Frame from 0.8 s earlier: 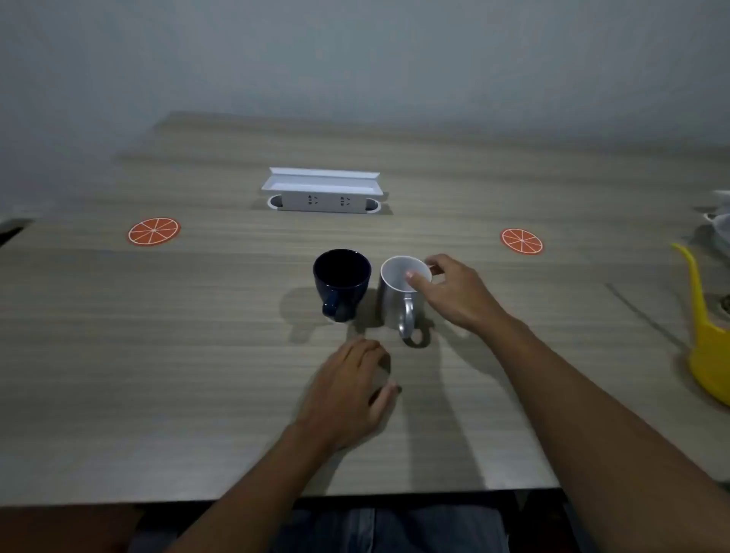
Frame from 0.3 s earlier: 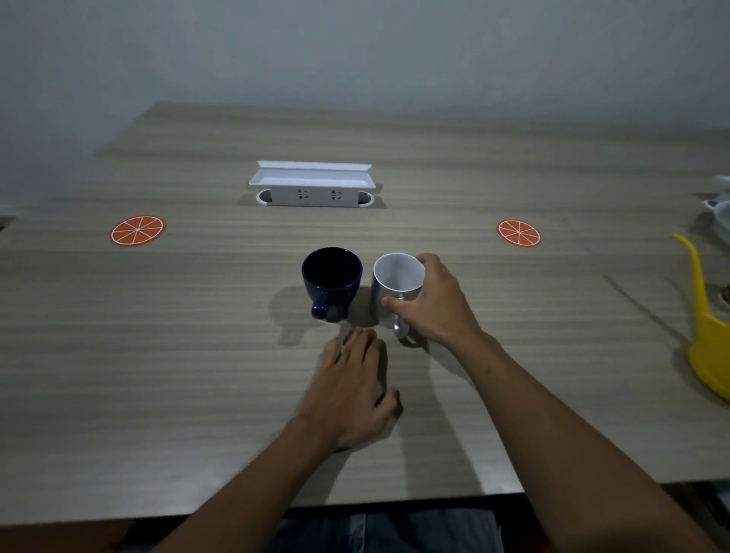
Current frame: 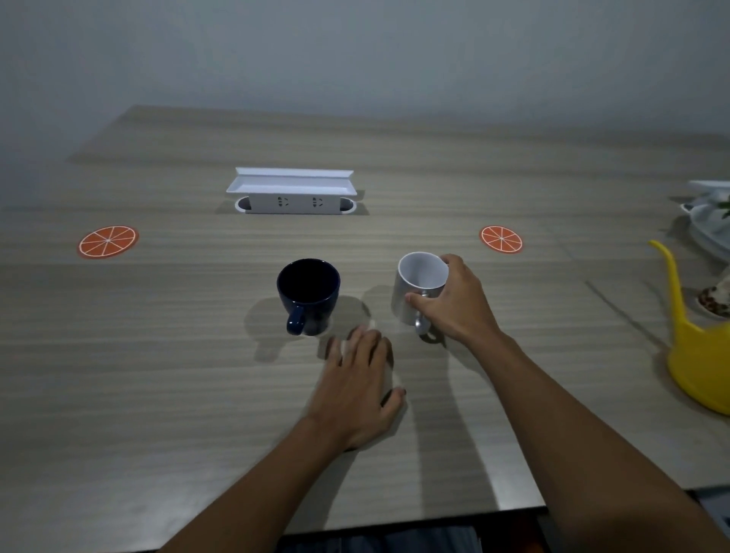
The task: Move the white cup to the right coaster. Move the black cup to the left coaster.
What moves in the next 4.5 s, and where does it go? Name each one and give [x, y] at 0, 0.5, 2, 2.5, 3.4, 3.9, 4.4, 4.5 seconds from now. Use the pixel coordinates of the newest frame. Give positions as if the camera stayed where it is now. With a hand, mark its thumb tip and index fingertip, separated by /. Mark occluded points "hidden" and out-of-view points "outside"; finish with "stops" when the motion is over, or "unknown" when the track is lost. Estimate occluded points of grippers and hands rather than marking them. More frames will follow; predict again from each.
white mug: [419, 287] [488, 248] [507, 219] stops
left hand: [402, 385]/[384, 343] [450, 305]/[429, 272] [450, 298]/[431, 264] [448, 299]/[431, 265] [382, 368]/[371, 327] [349, 364]/[346, 352] [287, 324]/[297, 330] [289, 321]/[302, 328]
right hand: [406, 297]/[436, 261] [476, 249]/[503, 227] [501, 215]/[525, 201] [504, 228]/[535, 216] [423, 323]/[445, 296] [397, 340]/[435, 313] [358, 354]/[394, 319] [359, 353]/[393, 319]

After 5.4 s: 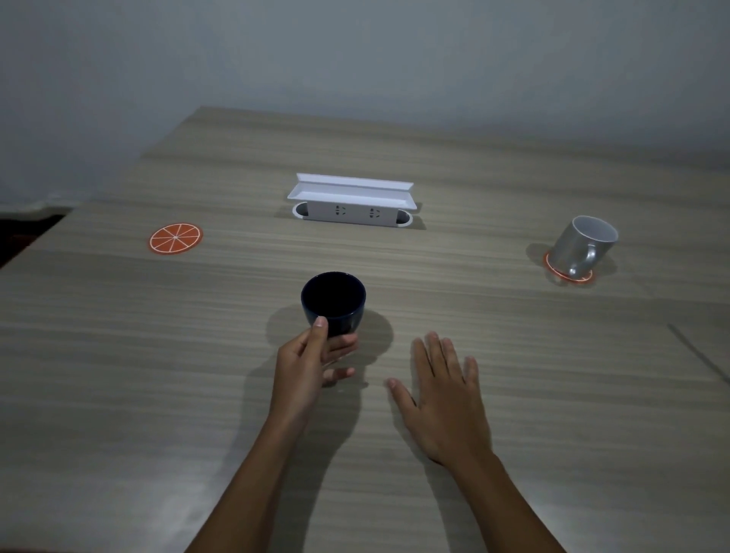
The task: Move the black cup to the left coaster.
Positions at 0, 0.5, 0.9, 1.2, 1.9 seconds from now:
black glossy cup: [333, 304] [215, 253] [148, 216] [157, 207] [167, 201]
left hand: [320, 317]/[341, 322] [201, 267]/[223, 278] [140, 228]/[161, 231] [145, 215]/[164, 219] [156, 209]/[173, 212]
right hand: [395, 379]/[421, 336] [272, 321]/[301, 286] [240, 310]/[268, 276] stops

